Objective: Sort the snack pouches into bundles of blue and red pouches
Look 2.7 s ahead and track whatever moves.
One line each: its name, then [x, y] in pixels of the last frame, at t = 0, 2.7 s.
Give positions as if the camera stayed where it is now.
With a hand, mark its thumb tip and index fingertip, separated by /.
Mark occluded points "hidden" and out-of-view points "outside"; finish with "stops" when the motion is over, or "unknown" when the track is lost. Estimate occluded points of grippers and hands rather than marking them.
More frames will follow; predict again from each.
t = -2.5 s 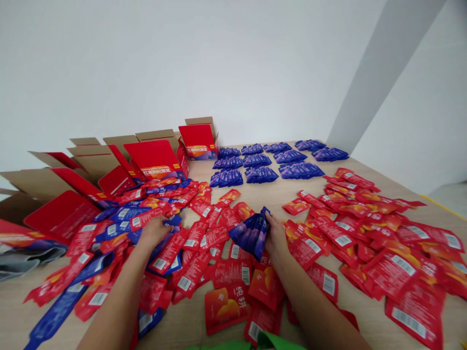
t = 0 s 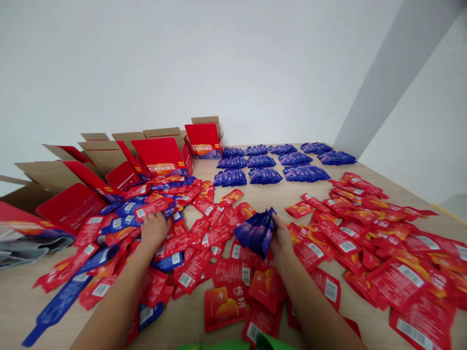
left hand: [169, 218]/[159, 216] [249, 220]/[252, 229]

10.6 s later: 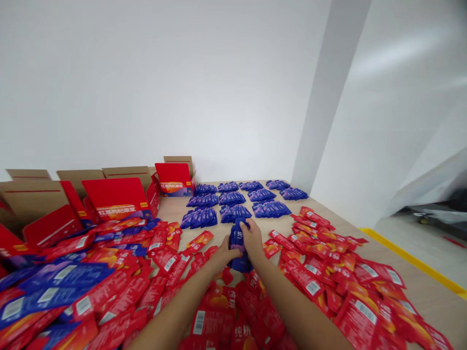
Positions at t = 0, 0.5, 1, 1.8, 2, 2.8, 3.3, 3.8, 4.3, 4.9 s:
bundle of blue pouches: [239, 246] [240, 244] [235, 239] [240, 243] [240, 245] [239, 253] [235, 268] [239, 277] stops
left hand: [243, 249]/[241, 237] [237, 239]/[241, 236] [235, 240]/[237, 235] [239, 252]/[237, 232] [237, 258]/[237, 236] [242, 262]/[240, 250] [235, 280]/[238, 273] [239, 291]/[237, 265] [242, 291]/[237, 265] [244, 294]/[239, 268]
right hand: [241, 222]/[239, 224] [221, 217]/[223, 216] [238, 228]/[238, 221] [238, 255]/[242, 228] [239, 260]/[242, 233] unknown

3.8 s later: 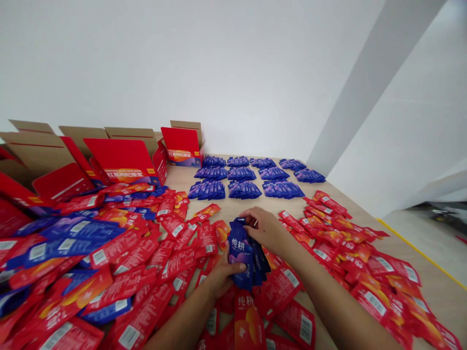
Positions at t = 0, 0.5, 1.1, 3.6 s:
bundle of blue pouches: [246, 255] [247, 255] [248, 255] [237, 234]
pile of red pouches: [349, 251] [349, 251] [349, 251] [323, 258]
left hand: [246, 268]/[244, 241] [248, 268]/[243, 242] [250, 271]/[246, 245] [238, 244]/[237, 238]
right hand: [247, 228]/[238, 219] [242, 221]/[243, 224] [244, 213]/[250, 226] [311, 218]/[308, 209]

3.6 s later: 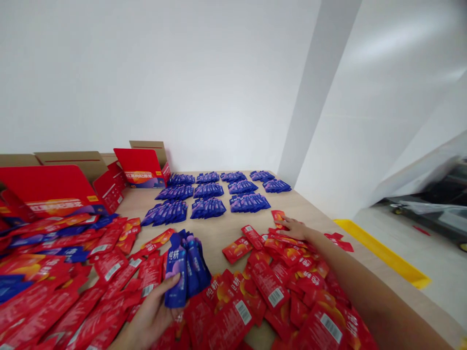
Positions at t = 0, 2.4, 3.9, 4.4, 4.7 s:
bundle of blue pouches: [185, 267] [291, 202] [285, 201] [290, 200] [292, 200]
pile of red pouches: [292, 277] [281, 244] stops
left hand: [185, 280]/[184, 273] [268, 235]/[270, 233] stops
right hand: [277, 233]/[275, 223] [283, 201]/[291, 193] [297, 204]/[298, 205] [274, 205]/[272, 201] [276, 204]/[275, 199]

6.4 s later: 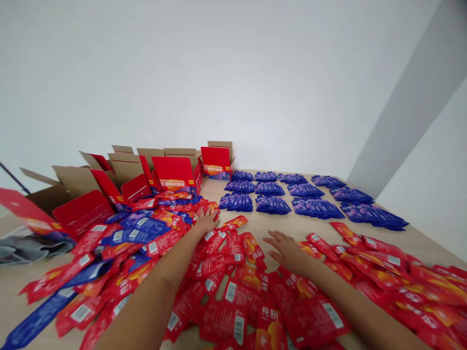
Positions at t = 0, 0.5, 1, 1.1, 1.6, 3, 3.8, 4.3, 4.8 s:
red pouch: hidden hidden hidden hidden hidden hidden [215, 275] [222, 268] [252, 273]
left hand: [220, 219]/[216, 211] [209, 231]/[210, 222] [205, 244]/[207, 234] [211, 253]/[213, 238] outside/[246, 341] [235, 332]/[240, 286] [224, 258]/[224, 247] [223, 239]/[225, 240] [238, 280]/[247, 284]
right hand: [270, 251]/[263, 239] [225, 236]/[229, 226] [248, 260]/[247, 245] [252, 262]/[250, 248] outside/[227, 342] [301, 338]/[284, 311] [252, 324]/[245, 303] [250, 276]/[246, 268] [258, 274]/[261, 253]

